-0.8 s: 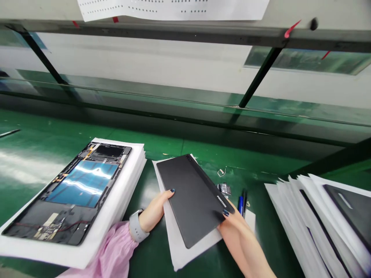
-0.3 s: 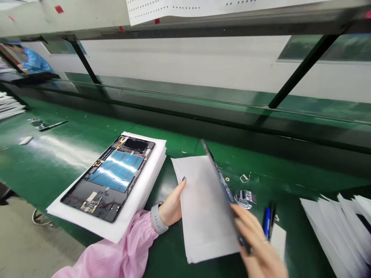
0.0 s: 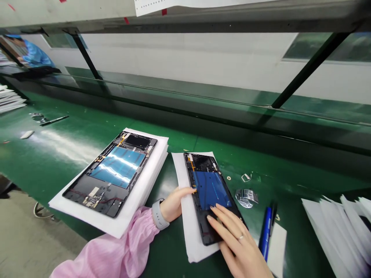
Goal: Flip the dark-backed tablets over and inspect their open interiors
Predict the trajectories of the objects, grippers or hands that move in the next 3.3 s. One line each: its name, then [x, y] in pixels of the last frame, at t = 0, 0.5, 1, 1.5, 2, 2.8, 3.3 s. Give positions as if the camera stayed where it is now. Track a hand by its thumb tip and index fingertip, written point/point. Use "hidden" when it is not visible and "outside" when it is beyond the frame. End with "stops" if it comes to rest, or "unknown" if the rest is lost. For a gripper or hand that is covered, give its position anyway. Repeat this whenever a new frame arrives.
dark-backed tablet with blue interior: [212, 195] [213, 195] [212, 195] [210, 193] [215, 203] [217, 205] [219, 217]
white foam protective sheet: [203, 205] [206, 200] [206, 200] [204, 199] [210, 202] [215, 209] [216, 218]
left hand: [199, 190]/[203, 188] [193, 192]/[194, 190] [192, 192]/[193, 189] [189, 190]/[191, 187] [187, 191]/[194, 190] [191, 182]/[199, 186] [195, 188]/[203, 194]
right hand: [224, 235]/[206, 218] [228, 234]/[224, 224] [230, 233]/[226, 230] [224, 239]/[226, 226] [252, 216]/[243, 206] [254, 218]/[245, 204] [248, 220]/[238, 209]

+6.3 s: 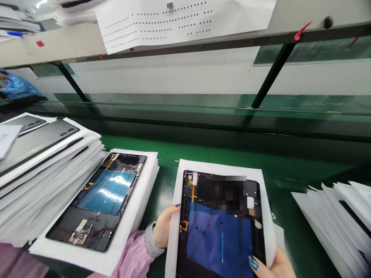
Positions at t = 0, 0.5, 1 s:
dark-backed tablet with blue interior: [221, 230] [217, 230] [213, 230]
white foam protective sheet: [220, 227] [214, 229] [212, 229]
left hand: [181, 205]/[186, 217] [185, 202]/[192, 207] [188, 207]/[201, 210]

